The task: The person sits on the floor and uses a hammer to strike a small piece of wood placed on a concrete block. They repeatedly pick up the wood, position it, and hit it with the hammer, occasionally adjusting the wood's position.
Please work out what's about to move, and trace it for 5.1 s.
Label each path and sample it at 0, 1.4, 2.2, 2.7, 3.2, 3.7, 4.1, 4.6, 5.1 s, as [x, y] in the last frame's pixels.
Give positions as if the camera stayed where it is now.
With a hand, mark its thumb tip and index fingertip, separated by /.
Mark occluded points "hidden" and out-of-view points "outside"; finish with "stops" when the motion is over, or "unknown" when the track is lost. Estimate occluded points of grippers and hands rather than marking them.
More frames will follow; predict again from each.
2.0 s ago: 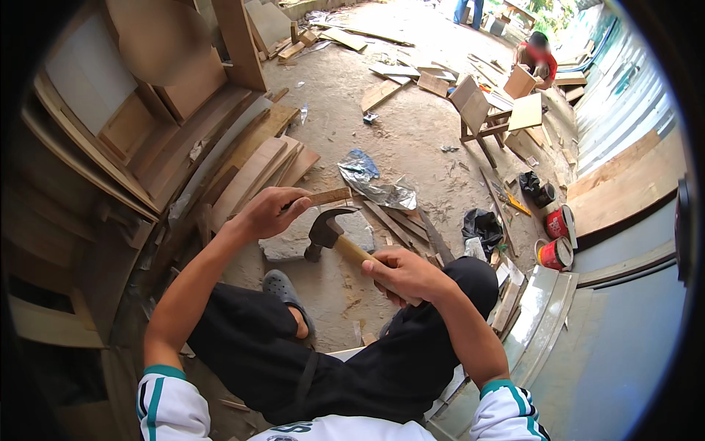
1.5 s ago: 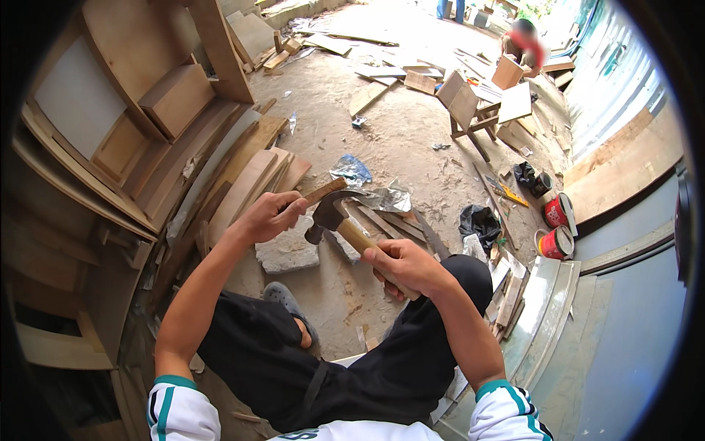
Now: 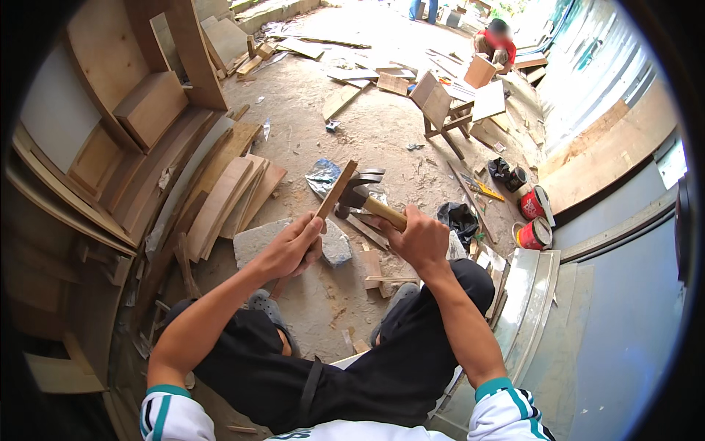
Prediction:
claw hammer with wooden handle: [380, 209] [376, 220] [378, 225] [384, 264] [398, 307] [397, 289] [397, 236] [352, 227] [350, 230]
long brown wooden strip: [318, 218] [325, 229] [291, 186] [341, 215] [384, 220] [379, 181] [312, 181] [324, 226] [326, 228]
left hand: [315, 217]/[318, 235] [323, 224]/[318, 255] [313, 184]/[304, 203] [356, 223]/[348, 233] [394, 223]/[388, 230] [386, 174]/[386, 185] [319, 192]/[324, 187] [321, 230]/[330, 221] [315, 212]/[324, 214]
right hand: [376, 222]/[408, 224] [368, 227]/[399, 232] [374, 235]/[404, 237] [379, 276]/[410, 270] [397, 319]/[419, 311] [395, 300]/[415, 297] [387, 250]/[394, 267] [328, 235]/[337, 252] [329, 254]/[333, 257]

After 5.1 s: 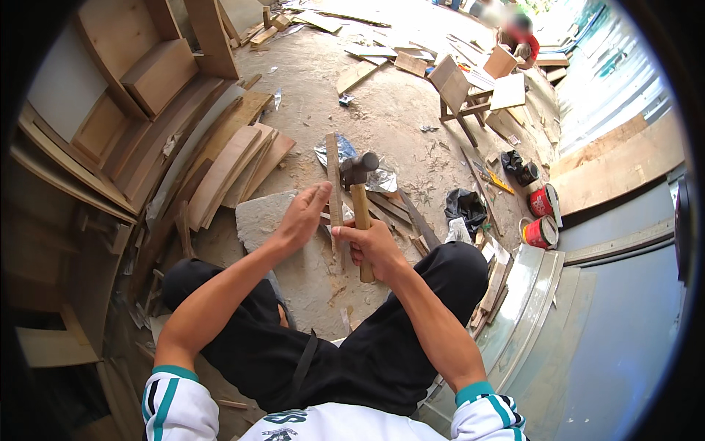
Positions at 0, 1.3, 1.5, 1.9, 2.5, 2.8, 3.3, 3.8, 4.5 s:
claw hammer with wooden handle: [360, 207] [406, 217] [410, 211] [405, 207] [383, 206] [379, 222] [383, 271] [410, 284] [392, 289]
long brown wooden strip: [335, 203] [336, 196] [346, 202] [348, 201] [307, 161] [331, 169] [371, 172] [412, 189] [449, 227]
left hand: [324, 185]/[333, 188] [339, 204]/[342, 190] [346, 207]/[338, 219] [343, 201]/[341, 225] [328, 159]/[323, 174] [350, 179]/[345, 188] [382, 185]/[382, 190] [421, 201]/[417, 205] [450, 237]/[443, 239]
right hand: [336, 230]/[340, 234] [396, 231]/[428, 233] [400, 222]/[430, 230] [394, 210]/[422, 221] [378, 211]/[405, 217] [374, 230]/[404, 230] [383, 280]/[410, 270] [407, 295]/[432, 290] [390, 298]/[403, 300]

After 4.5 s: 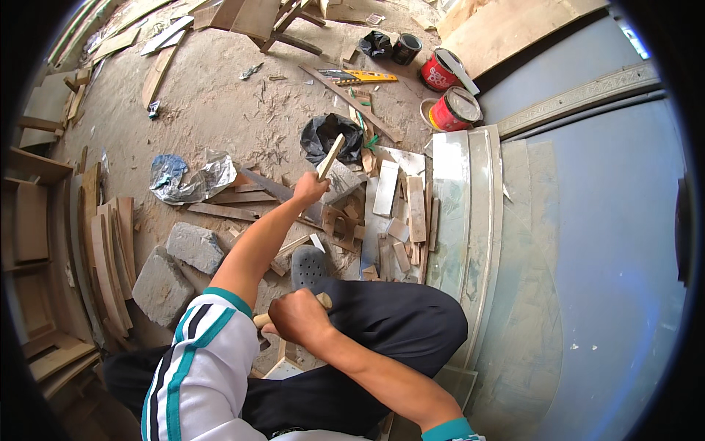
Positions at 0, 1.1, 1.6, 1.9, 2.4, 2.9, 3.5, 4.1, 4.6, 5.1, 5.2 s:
claw hammer with wooden handle: [268, 320] [231, 337] [229, 332] [251, 313] [304, 282] [327, 288] [306, 279] [212, 255] [175, 272] [218, 279] [210, 284]
long brown wooden strip: [322, 172] [158, 339] [160, 392] stops
short white-faced wooden strip: [293, 246] [293, 246] [293, 246] [293, 246] [293, 246] [292, 241] [252, 245] [176, 272] [163, 286] [193, 282] [195, 281]
left hand: [330, 183]/[325, 187] [161, 350]/[156, 350] [167, 374]/[154, 372] [187, 332]/[174, 325] [246, 291]/[238, 277] [266, 267]/[265, 259] [249, 279]/[249, 281] [177, 315]/[186, 307] [165, 313]/[176, 313] [186, 305]/[202, 313] [189, 305]/[205, 313]
right hand: [270, 331]/[286, 323] [237, 343]/[245, 327] [235, 336]/[238, 319] [261, 323]/[262, 307] [318, 290]/[319, 282] [341, 298]/[344, 290] [320, 288]/[326, 279] [217, 275]/[239, 263] [179, 285]/[199, 287] [218, 291]/[236, 290] [207, 294]/[223, 295]

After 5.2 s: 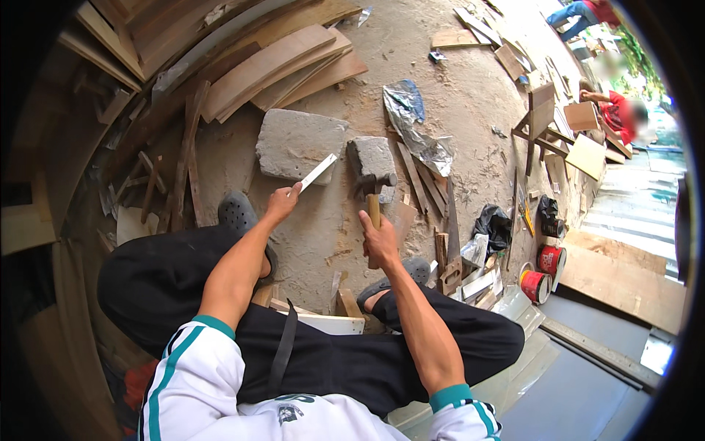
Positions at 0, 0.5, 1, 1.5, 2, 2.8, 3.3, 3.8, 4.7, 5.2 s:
claw hammer with wooden handle: [373, 209] [373, 163] [378, 179] [371, 169] [377, 163] [357, 179] [364, 176] [328, 185] [388, 221] [414, 252]
short white-faced wooden strip: [315, 173] [316, 175] [325, 177] [324, 177] [323, 177] [323, 177] [325, 174] [155, 171] hidden hidden
left hand: [301, 183]/[294, 202] [302, 188]/[296, 206] [311, 187]/[301, 204] [309, 185]/[299, 202] [308, 187]/[299, 202] [310, 182]/[298, 200] [312, 180]/[301, 190] [162, 174]/[159, 181] [315, 207]/[309, 184] [356, 221]/[359, 202]
right hand: [364, 212]/[366, 226] [364, 166]/[367, 177] [367, 186]/[372, 186] [363, 178]/[370, 178] [367, 173]/[377, 169] [351, 190]/[361, 186] [356, 189]/[364, 192] [314, 194]/[321, 199] [378, 226]/[375, 236] [411, 255]/[405, 259]

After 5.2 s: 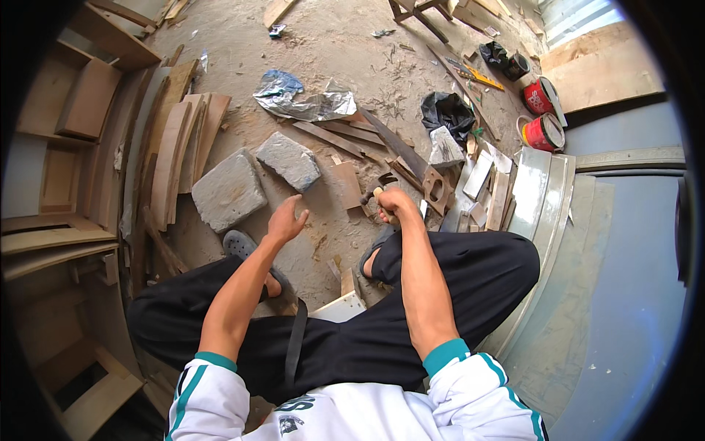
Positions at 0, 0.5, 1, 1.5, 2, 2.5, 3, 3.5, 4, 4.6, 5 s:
claw hammer with wooden handle: [380, 196] [392, 194] [386, 194] [386, 198] [385, 180] [247, 189] [246, 217] [370, 174] [381, 200] [388, 199] [388, 199]
bunch of weathered wooden slats: [340, 135] [340, 135] [342, 142] [342, 151] [240, 159] [178, 333] [162, 326] hidden hidden hidden hidden
small rectangular plywood piece: [347, 185] [347, 185] [347, 185] [347, 185] [347, 185] [347, 185] [347, 185] [347, 185] [331, 192] [246, 192] [231, 194]
left hand: [306, 212]/[299, 196] [327, 163]/[334, 148] [336, 154]/[363, 125] [338, 164]/[362, 138] [253, 164]/[254, 129] [185, 328]/[163, 315] [181, 311]/[160, 301] [282, 215]/[272, 202] [342, 202]/[329, 199] [244, 197]/[240, 192] [237, 201]/[221, 191]
right hand: [379, 202]/[377, 208] [394, 207]/[393, 210] [387, 205]/[389, 205] [385, 208]/[387, 202] [381, 187]/[381, 191] [250, 192]/[251, 191] [250, 224]/[248, 215] [365, 182]/[368, 172] [376, 206]/[383, 195] [381, 197]/[381, 193] [382, 194]/[381, 198]

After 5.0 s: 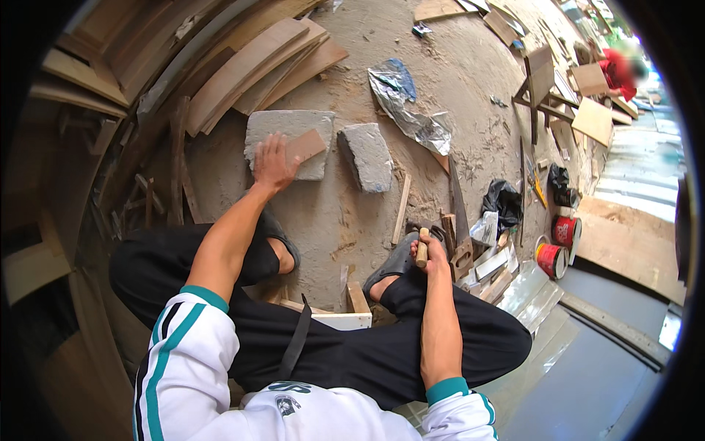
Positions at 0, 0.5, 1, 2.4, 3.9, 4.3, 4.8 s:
claw hammer with wooden handle: [423, 241] [401, 203] [347, 177] [364, 187] [365, 188] [363, 189] [356, 189]
small rectangular plywood piece: [300, 149] [314, 147] [314, 149] [339, 150] [341, 149] [342, 149] hidden
left hand: [294, 157]/[284, 135] [312, 166]/[299, 132] [312, 168]/[306, 135] [321, 133]/[313, 114] stops
right hand: [421, 235]/[417, 236] [389, 210]/[393, 212] [337, 180]/[345, 183] [350, 187]/[357, 190] [352, 192]/[356, 192] [353, 195]/[357, 198] [346, 197]/[350, 199]

